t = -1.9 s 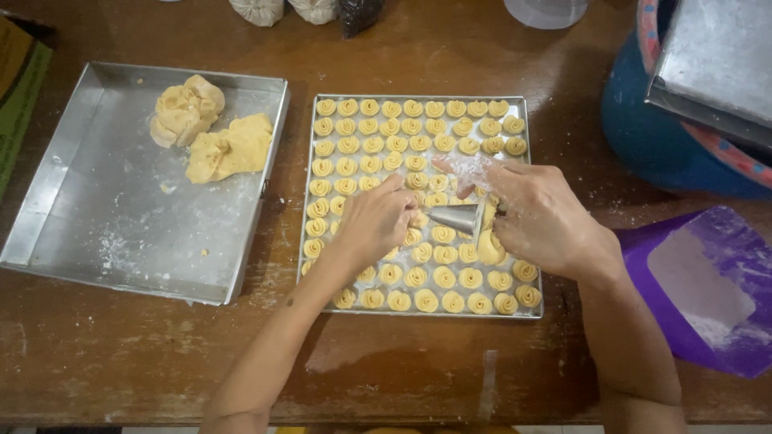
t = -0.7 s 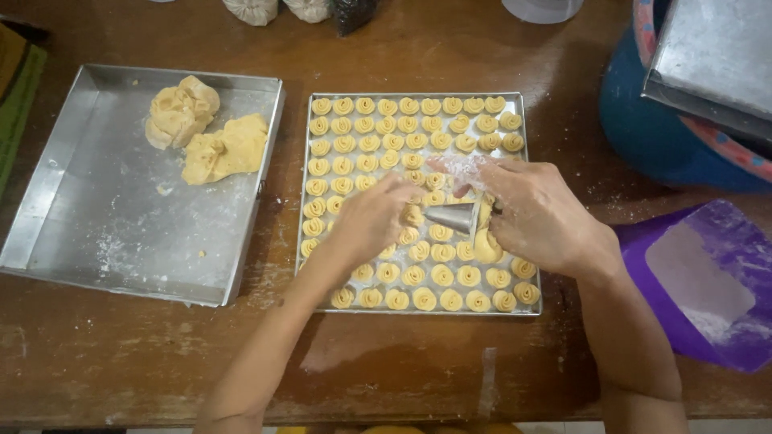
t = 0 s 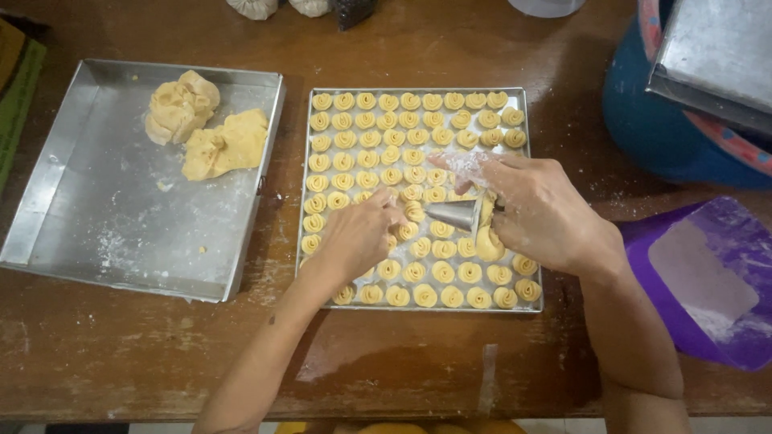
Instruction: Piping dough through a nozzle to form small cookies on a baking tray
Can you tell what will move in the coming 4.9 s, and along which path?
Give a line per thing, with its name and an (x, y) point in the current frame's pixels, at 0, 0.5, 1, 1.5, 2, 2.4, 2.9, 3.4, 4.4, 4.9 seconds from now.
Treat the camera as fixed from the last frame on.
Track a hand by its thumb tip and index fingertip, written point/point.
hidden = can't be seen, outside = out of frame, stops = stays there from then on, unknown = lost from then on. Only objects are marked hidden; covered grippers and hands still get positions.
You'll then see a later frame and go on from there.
metal piping nozzle with dough: (463, 215) (464, 215) (467, 213) (467, 212) (467, 213) (468, 213) (472, 210) (484, 204) (416, 157) (405, 156)
left hand: (383, 232)/(397, 236) (377, 232)/(396, 238) (382, 221)/(409, 213) (392, 219)/(418, 209) (403, 213)/(419, 213) (392, 211)/(411, 203) (391, 204)/(405, 196) (391, 205)/(405, 198) (435, 153)/(442, 171) (426, 149)/(424, 151)
right hand: (506, 208)/(467, 191) (503, 205)/(461, 188) (506, 204)/(463, 188) (510, 208)/(471, 185) (510, 208)/(464, 182) (511, 205)/(481, 194) (524, 206)/(473, 178) (505, 205)/(489, 187) (451, 154)/(439, 146) (440, 183)/(424, 129)

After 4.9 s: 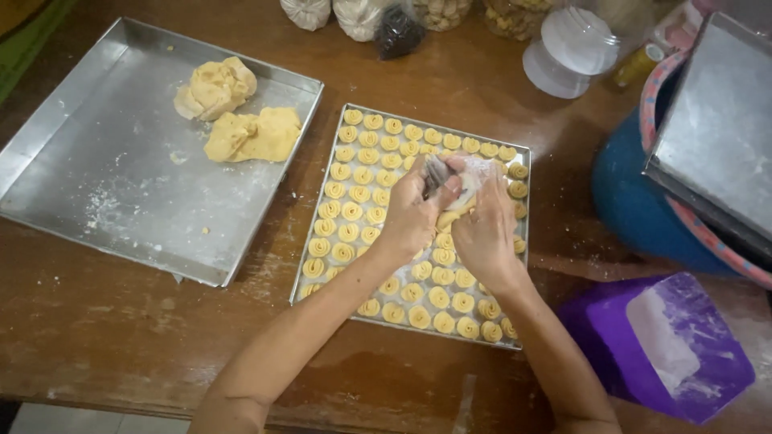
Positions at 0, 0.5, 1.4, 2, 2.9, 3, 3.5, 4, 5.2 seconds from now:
metal piping nozzle with dough: (439, 181) (445, 181) (403, 193) (295, 209) (297, 212) (297, 211) (295, 209) (481, 204) (598, 226)
empty rimmed metal tray: (721, 127) (721, 127) (721, 127) (721, 127) (721, 127) (721, 127) outside outside outside
left hand: (464, 179)/(460, 180) (476, 230)/(447, 154) (405, 168)/(418, 170) (295, 195)/(304, 187) (298, 199)/(304, 191) (297, 197)/(303, 190) (299, 203)/(302, 190) (509, 210)/(510, 215) (661, 207)/(657, 206)
right hand: (461, 212)/(461, 162) (446, 194)/(449, 169) (446, 222)/(447, 182) (518, 281)/(535, 246) (616, 257)/(595, 239) (706, 208)/(707, 220) (740, 211)/(724, 213) (713, 246)/(738, 248) outside

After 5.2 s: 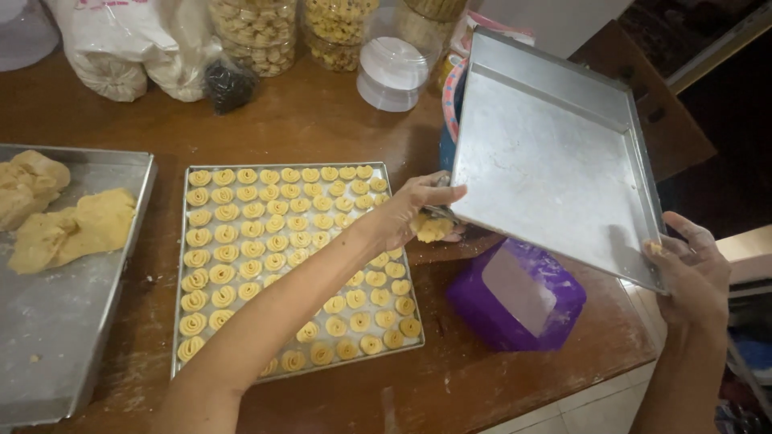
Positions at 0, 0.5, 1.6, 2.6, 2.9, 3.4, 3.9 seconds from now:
metal piping nozzle with dough: (435, 219) (427, 189) (251, 318) outside (50, 430) (45, 428) (76, 413)
baking tray of piped cookies: (293, 263) (293, 263) (293, 263) (293, 263) (293, 263) (321, 303) (314, 301)
empty rimmed metal tray: (552, 175) (612, 195) (637, 118) (549, 142) stops
flat gray baking sheet: (555, 75) (508, 88) (400, 203) (162, 223) (166, 211) (131, 214) (177, 207)
left hand: (468, 192)/(473, 190) (453, 155)/(451, 173) (259, 285)/(298, 236) outside/(32, 398) outside/(34, 392) (2, 418)/(33, 423) (35, 396)/(65, 374)
right hand: (645, 242)/(665, 219) (712, 284)/(746, 267) (713, 212)/(742, 202) (563, 228)/(567, 240) (428, 290)/(431, 285) (422, 285)/(426, 291) (411, 271)/(394, 271)

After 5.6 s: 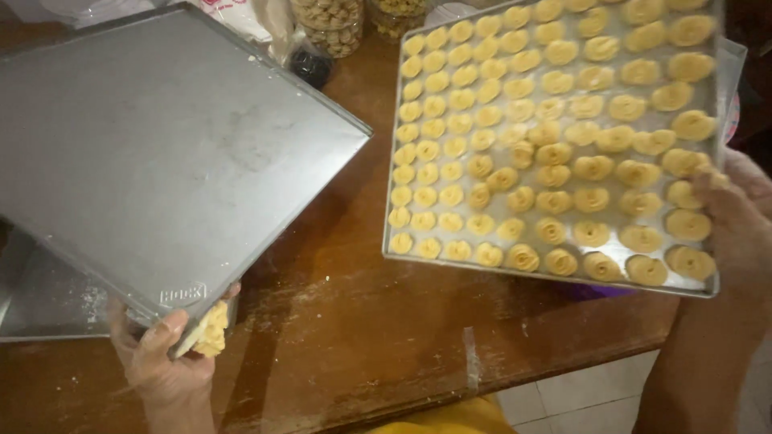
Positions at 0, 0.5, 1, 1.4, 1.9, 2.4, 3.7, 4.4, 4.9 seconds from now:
metal piping nozzle with dough: (201, 330) (272, 304) (326, 312) (326, 314) (314, 313) (293, 330) (352, 212) stops
baking tray of piped cookies: (543, 139) (606, 92) (641, 66) (633, 68) (623, 67) stops
flat gray baking sheet: (169, 151) (292, 146) (389, 188) (383, 193) (384, 194) (379, 202) (367, 212) stops
left hand: (174, 325)/(118, 285) (254, 285)/(250, 244) (321, 291)/(324, 243) (322, 292)/(333, 250) (332, 291)/(328, 259) (306, 312)/(299, 272) (336, 194)/(349, 191) (374, 210)/(363, 195) (367, 214)/(350, 191)

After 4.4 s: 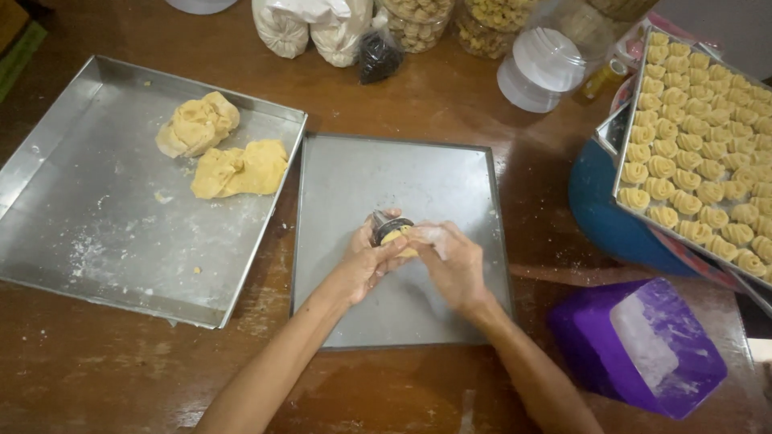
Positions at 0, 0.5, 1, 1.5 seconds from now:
left hand: (408, 239)/(398, 215) (398, 240)/(386, 207) (391, 234)/(376, 208) (390, 231)/(373, 203)
right hand: (413, 242)/(412, 237) (503, 189)/(506, 179) (487, 233)/(497, 238) (485, 264)/(487, 254)

